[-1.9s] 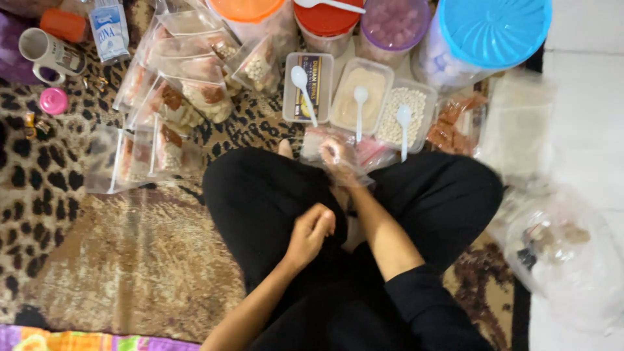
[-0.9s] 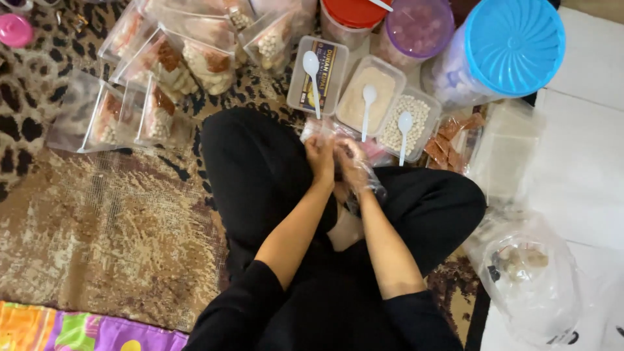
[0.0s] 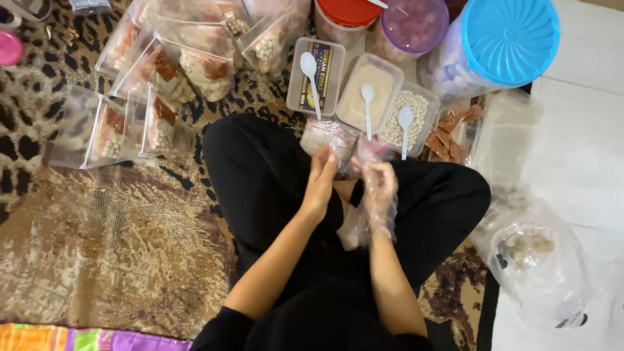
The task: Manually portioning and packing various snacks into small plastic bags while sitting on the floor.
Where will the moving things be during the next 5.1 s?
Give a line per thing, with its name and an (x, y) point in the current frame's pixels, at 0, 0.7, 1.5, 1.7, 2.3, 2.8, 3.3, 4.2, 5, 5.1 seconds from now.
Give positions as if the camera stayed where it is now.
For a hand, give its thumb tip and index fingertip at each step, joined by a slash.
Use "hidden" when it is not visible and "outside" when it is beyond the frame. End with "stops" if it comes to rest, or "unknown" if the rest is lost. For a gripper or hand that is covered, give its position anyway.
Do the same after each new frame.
small clear zip bag: (359, 164) (360, 171) (369, 191) (369, 191) (371, 189) (362, 173) (367, 177) (387, 163) (368, 105) (369, 105)
left hand: (332, 157)/(326, 147) (360, 172)/(359, 167) (361, 190)/(365, 185) (363, 192)/(366, 185) (368, 197)/(367, 190) (368, 187)/(367, 184) (369, 181)/(370, 171) (383, 195)/(388, 164) (370, 123)/(370, 98) (374, 122)/(371, 97)
right hand: (361, 162)/(367, 165) (362, 170)/(360, 165) (366, 195)/(372, 196) (367, 194)/(372, 198) (368, 188)/(378, 178) (371, 177)/(368, 188) (369, 184)/(368, 179) (385, 175)/(407, 145) (372, 106)/(378, 83) (372, 105)/(377, 87)

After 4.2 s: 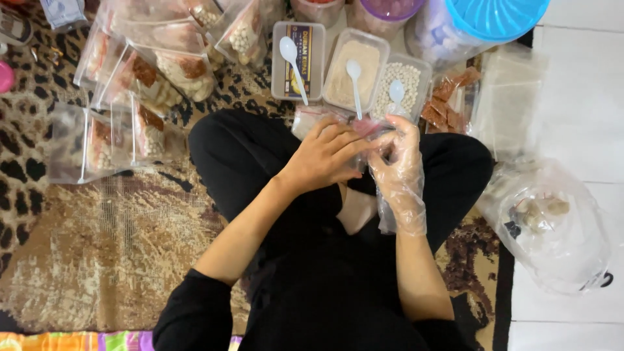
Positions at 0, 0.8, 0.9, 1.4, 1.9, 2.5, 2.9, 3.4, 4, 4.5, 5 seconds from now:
small clear zip bag: (371, 139) (347, 81) (349, 82) (342, 77) (307, 53) (308, 51) (312, 55) (317, 57) stops
white plastic spoon: (356, 85) (356, 85) (356, 85) (356, 85) (356, 85) (356, 85) (356, 85) (356, 85) (376, 69) (357, 94) (362, 96)
flat clear plastic sheet: (356, 70) (356, 70) (356, 70) (356, 70) (356, 70) (371, 66) outside outside stops
left hand: (370, 173)/(370, 140) (352, 100)/(348, 74) (357, 99)/(350, 73) (357, 87)/(343, 65) (324, 51)/(310, 43) (325, 50)/(311, 42) (331, 54)/(315, 45) (334, 56)/(318, 47) (337, 60)/(322, 45) stops
right hand: (370, 152)/(388, 118) (351, 82)/(355, 57) (352, 82)/(355, 61) (363, 87)/(373, 62) (348, 105)/(356, 95) (367, 106)/(374, 104) (460, 38)/(470, 43) (385, 90)/(380, 78) (375, 79)/(372, 61) (351, 113)/(348, 95) (360, 104)/(358, 100)

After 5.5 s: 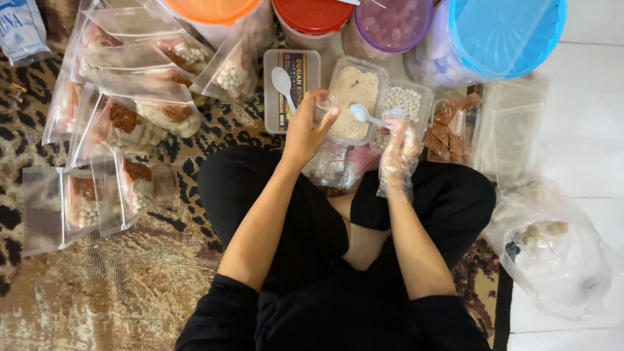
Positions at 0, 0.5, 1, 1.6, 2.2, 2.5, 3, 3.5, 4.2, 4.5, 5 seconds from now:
small clear zip bag: (323, 106) (329, 113) (335, 119) (329, 114) (326, 109) (327, 109) (333, 114) (323, 105) (325, 107) (334, 113) (335, 114)
white plastic spoon: (371, 118) (385, 119) (370, 121) (388, 105) (374, 119) (393, 119) (349, 121) (379, 108) (391, 119) (390, 112) (353, 120)
left hand: (341, 110)/(328, 93) (347, 125)/(334, 99) (351, 134)/(340, 106) (347, 126)/(333, 100) (342, 113)/(327, 93) (343, 116)/(330, 94) (344, 126)/(335, 98) (340, 112)/(323, 92) (342, 112)/(326, 92) (347, 126)/(336, 99) (350, 125)/(337, 98)
right hand: (401, 115)/(387, 118) (426, 123)/(407, 123) (406, 111)/(393, 115) (433, 115)/(414, 109) (405, 117)/(392, 115) (431, 126)/(424, 124) (354, 124)/(347, 121) (402, 118)/(396, 111) (428, 127)/(424, 126) (435, 116)/(421, 115) (370, 125)/(362, 125)

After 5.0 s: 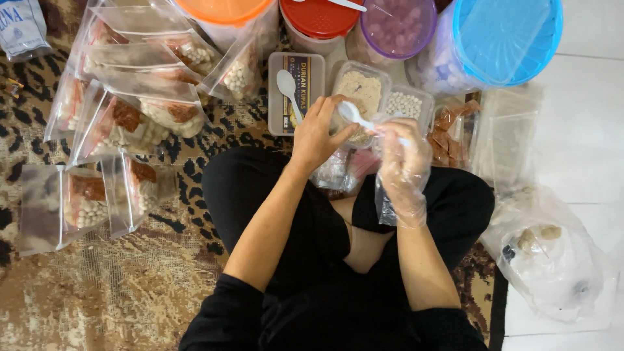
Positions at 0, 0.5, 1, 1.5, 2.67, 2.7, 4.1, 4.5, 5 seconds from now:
small clear zip bag: (342, 117) (322, 104) (331, 108) (342, 117) (334, 113) (334, 114) (332, 110) (334, 114) (338, 114)
white plastic spoon: (365, 123) (370, 124) (394, 128) (364, 124) (390, 128) (394, 128) (369, 127) (394, 123) (359, 124)
left hand: (356, 128)/(344, 101) (335, 103)/(326, 92) (348, 117)/(332, 92) (354, 131)/(347, 104) (346, 124)/(337, 97) (346, 126)/(338, 98) (344, 122)/(334, 95) (346, 127)/(338, 98) (350, 128)/(343, 98)
right hand: (382, 128)/(373, 128) (395, 127)/(386, 124) (429, 131)/(423, 131) (374, 126)/(366, 127) (424, 135)/(418, 132) (428, 135)/(422, 132) (395, 126)/(385, 123) (429, 132)/(425, 130) (371, 127)/(366, 132)

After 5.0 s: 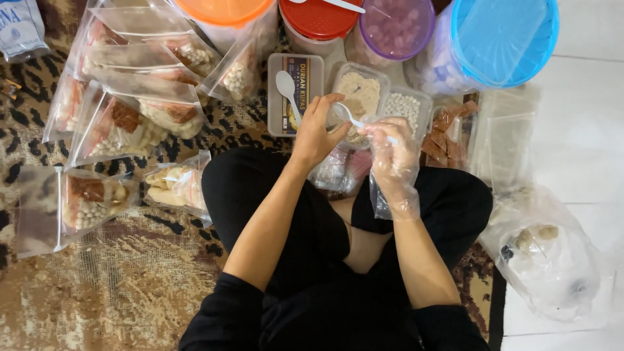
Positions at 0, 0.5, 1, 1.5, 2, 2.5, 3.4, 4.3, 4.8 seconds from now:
small clear zip bag: (337, 114) (332, 110) (332, 111) (334, 113) (333, 111) (331, 112) (336, 116) (339, 120) (345, 126)
white plastic spoon: (359, 124) (374, 119) (372, 129) (392, 117) (384, 111) (368, 127) (359, 123) stops
left hand: (349, 128)/(342, 98) (343, 123)/(334, 96) (343, 124)/(334, 96) (345, 125)/(337, 97) (345, 125)/(335, 95) (342, 123)/(333, 97) (348, 127)/(340, 100) (347, 123)/(342, 118) (345, 126)/(343, 123)
right hand: (371, 127)/(366, 131) (405, 127)/(397, 124) (403, 130)/(393, 127) (432, 123)/(422, 121) (423, 119)/(407, 113) (393, 124)/(382, 123) (376, 126)/(368, 129) (370, 172)/(357, 140) (356, 139)/(356, 123)

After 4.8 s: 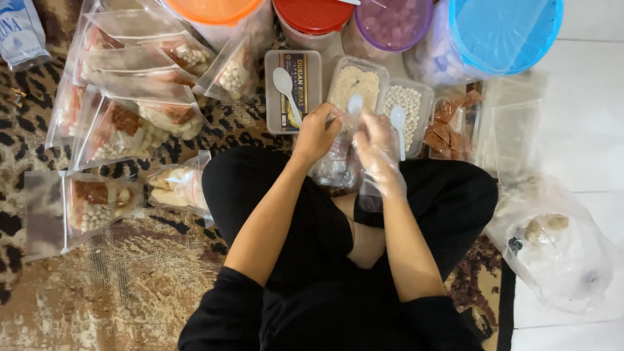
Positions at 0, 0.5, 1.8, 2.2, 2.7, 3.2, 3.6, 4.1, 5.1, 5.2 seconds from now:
small clear zip bag: (342, 121) (345, 123) (357, 119) (361, 121) (360, 122) (352, 124) stops
left hand: (343, 121)/(340, 118) (344, 122)/(342, 118) (357, 133)/(350, 126) (358, 135)/(355, 126) (360, 124)/(358, 119) (356, 113)/(356, 109) (354, 112)/(352, 109) (355, 117)/(353, 115) (347, 105)/(350, 110) (353, 108)/(354, 98)
right hand: (353, 134)/(354, 117) (357, 128)/(371, 128) (362, 118)/(368, 115) (375, 114)/(379, 115) (362, 117)/(366, 119) (358, 113)/(361, 116) (358, 111)/(361, 113) (357, 111)/(360, 113) (352, 117)/(354, 119) (356, 110)/(357, 118)

